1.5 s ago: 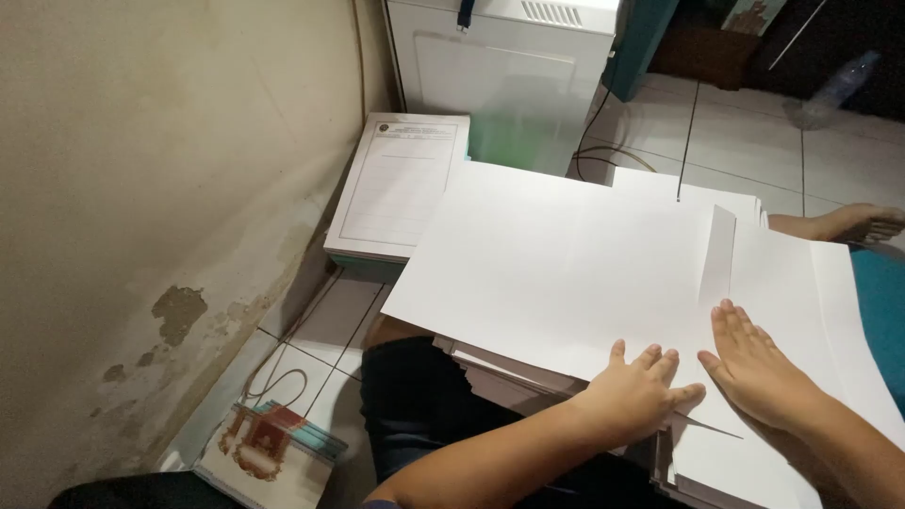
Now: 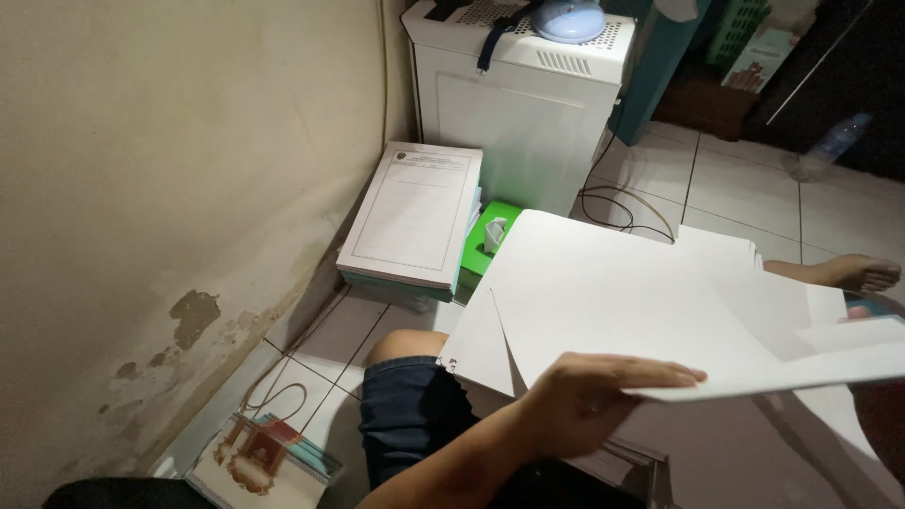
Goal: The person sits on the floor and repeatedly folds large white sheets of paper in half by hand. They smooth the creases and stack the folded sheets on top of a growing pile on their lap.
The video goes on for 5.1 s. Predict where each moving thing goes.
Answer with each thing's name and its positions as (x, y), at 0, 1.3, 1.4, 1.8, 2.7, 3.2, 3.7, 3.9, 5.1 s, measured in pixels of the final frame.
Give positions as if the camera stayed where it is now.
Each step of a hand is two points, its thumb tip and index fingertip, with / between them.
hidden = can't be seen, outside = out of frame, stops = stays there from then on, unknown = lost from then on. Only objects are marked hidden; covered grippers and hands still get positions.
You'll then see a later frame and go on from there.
white printed paper folder: (749, 370) (645, 335) (644, 333) (641, 336) (651, 337) (636, 336) (640, 334) (660, 328) (503, 188)
left hand: (638, 393)/(687, 382) (583, 300)/(567, 262) (585, 295)/(569, 258) (591, 295)/(587, 265) (580, 293)/(568, 260) (584, 386)/(580, 339) (584, 393)/(578, 343) (592, 418)/(578, 343) (403, 254)/(399, 259)
right hand: (893, 357)/(865, 330) (682, 316)/(702, 282) (677, 300)/(707, 272) (616, 287)/(629, 252) (626, 296)/(645, 261) (698, 355)/(740, 329) (745, 332)/(761, 333) (777, 321)/(761, 328) (548, 253)/(548, 256)

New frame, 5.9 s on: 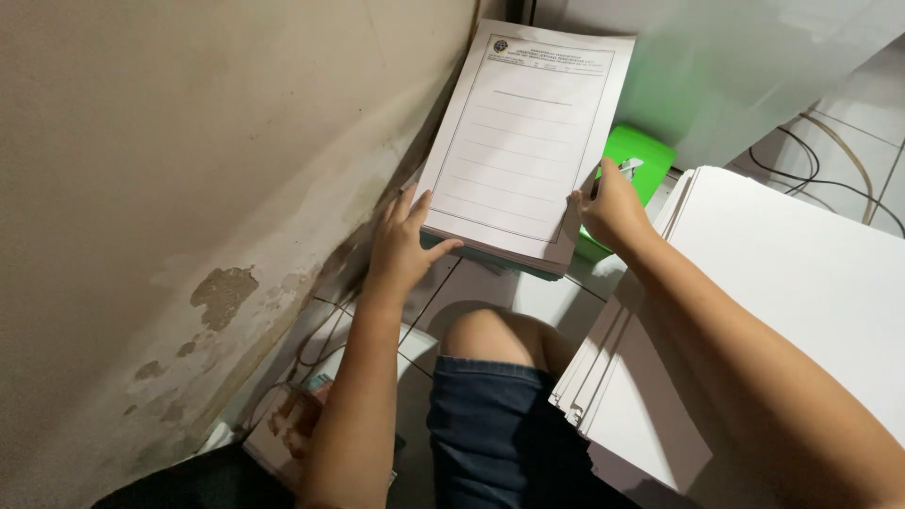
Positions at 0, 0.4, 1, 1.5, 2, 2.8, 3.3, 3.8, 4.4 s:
white printed paper folder: (792, 304) (792, 304) (792, 304) (782, 357) (795, 341) (794, 334) (797, 331) (804, 328) (730, 302)
left hand: (459, 246)/(428, 193) (460, 243)/(429, 197) (689, 387)/(698, 355) outside outside outside outside outside outside
right hand: (575, 196)/(598, 168) (517, 279)/(573, 194) (781, 456)/(733, 382) outside outside outside outside outside outside

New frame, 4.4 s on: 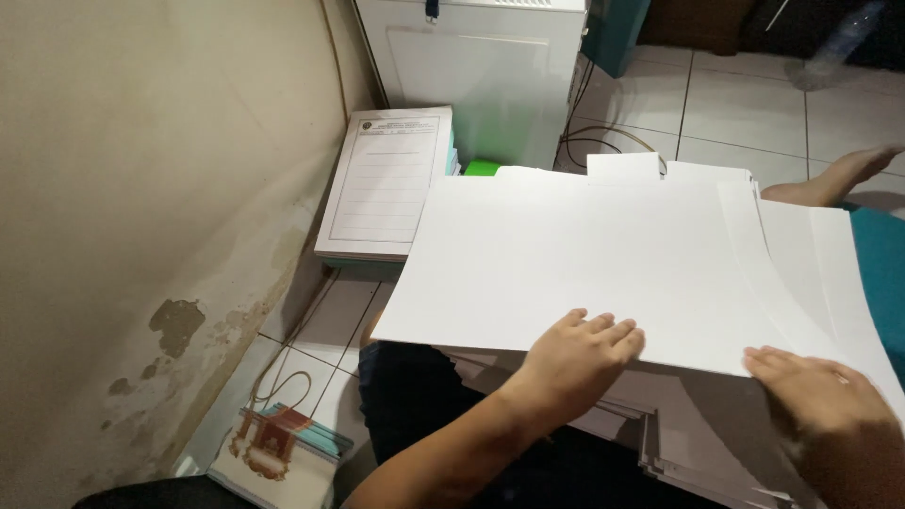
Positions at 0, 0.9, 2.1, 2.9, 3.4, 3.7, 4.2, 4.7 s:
white printed paper folder: (594, 269) (560, 273) (552, 288) (617, 282) (746, 283) (650, 281) (652, 296) (661, 289)
left hand: (612, 354)/(638, 336) (654, 399)/(676, 371) (654, 405)/(680, 380) (728, 412)/(728, 398) (577, 281)/(554, 246) (521, 240)/(515, 222) (583, 287)/(575, 250) (599, 255)/(583, 218)
right hand: (772, 385)/(745, 360) (725, 388)/(739, 326) (683, 293)/(701, 253) (826, 259)/(809, 240) (819, 267)/(823, 252) (752, 281)/(778, 247) (601, 353)/(589, 297) (642, 249)/(666, 212)

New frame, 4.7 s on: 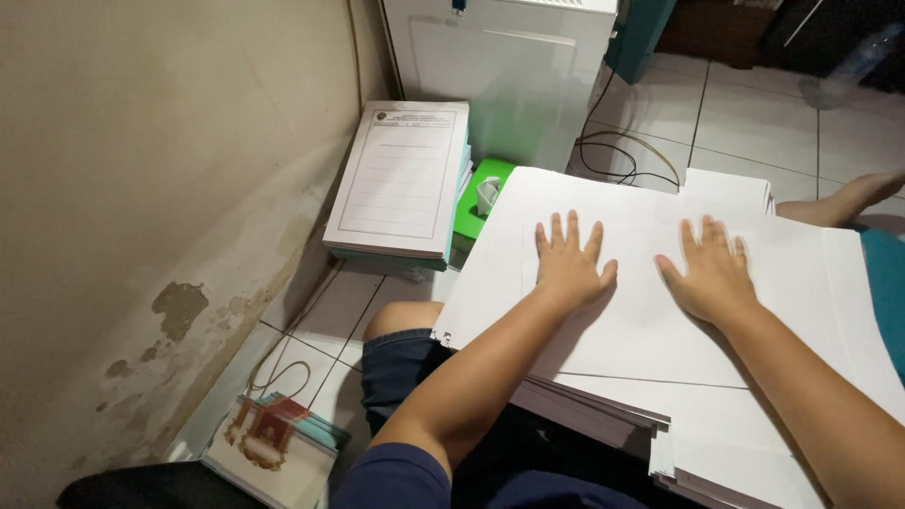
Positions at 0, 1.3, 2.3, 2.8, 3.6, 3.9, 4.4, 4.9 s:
white printed paper folder: (665, 300) (640, 307) (657, 306) (655, 307) (668, 237) (578, 176) (447, 159) (399, 172)
left hand: (614, 263)/(599, 225) (564, 244)/(550, 212) (567, 242)/(551, 209) (601, 353)/(598, 307) (507, 297)/(524, 291) (430, 271)/(444, 294) (355, 236)/(355, 229) (364, 248)/(335, 227)
right hand: (657, 260)/(683, 223) (668, 251)/(691, 218) (626, 250)/(645, 214) (728, 334)/(790, 327) (815, 242)/(799, 218) (627, 284)/(642, 294) (502, 220)/(505, 224) (449, 212)/(460, 184)

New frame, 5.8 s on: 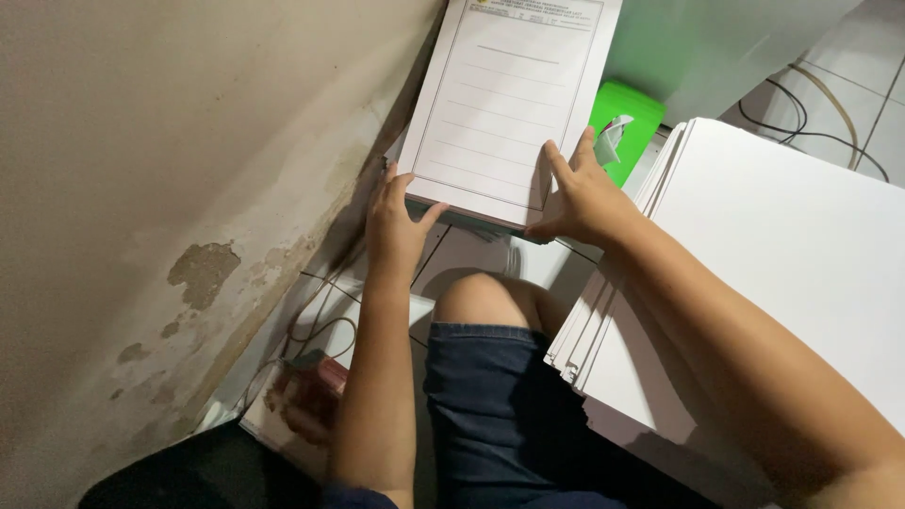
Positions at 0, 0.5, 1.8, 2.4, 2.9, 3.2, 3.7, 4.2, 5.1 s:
white printed paper folder: (778, 269) (778, 269) (788, 301) (781, 301) (787, 297) (783, 293) (781, 294) (790, 297) (790, 298)
left hand: (448, 207)/(413, 178) (837, 463)/(849, 459) outside outside outside outside outside outside outside
right hand: (528, 245)/(551, 146) (855, 408)/(843, 402) outside outside outside outside outside outside outside

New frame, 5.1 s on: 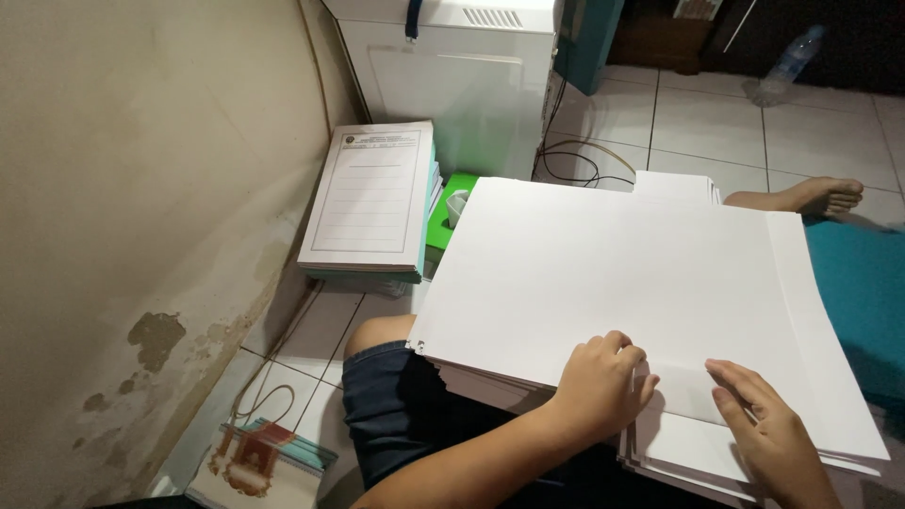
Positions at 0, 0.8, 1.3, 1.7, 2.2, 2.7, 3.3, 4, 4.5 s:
white printed paper folder: (629, 288) (628, 288) (631, 293) (637, 292) (563, 280) (527, 278) (528, 283) (532, 285) (541, 291)
left hand: (654, 380)/(638, 368) (668, 402)/(659, 393) (667, 423)/(655, 389) (643, 392)/(660, 388) (589, 356)/(615, 338) (642, 389)/(657, 355) (638, 410)/(668, 382) (638, 415)/(667, 380) (634, 388)/(659, 382)
right hand: (717, 392)/(705, 368) (675, 417)/(674, 371) (696, 410)/(687, 363) (727, 417)/(699, 379) (810, 375)/(804, 347) (688, 398)/(666, 362) (673, 356)/(677, 311) (669, 261)/(680, 228) (758, 322)/(744, 300)

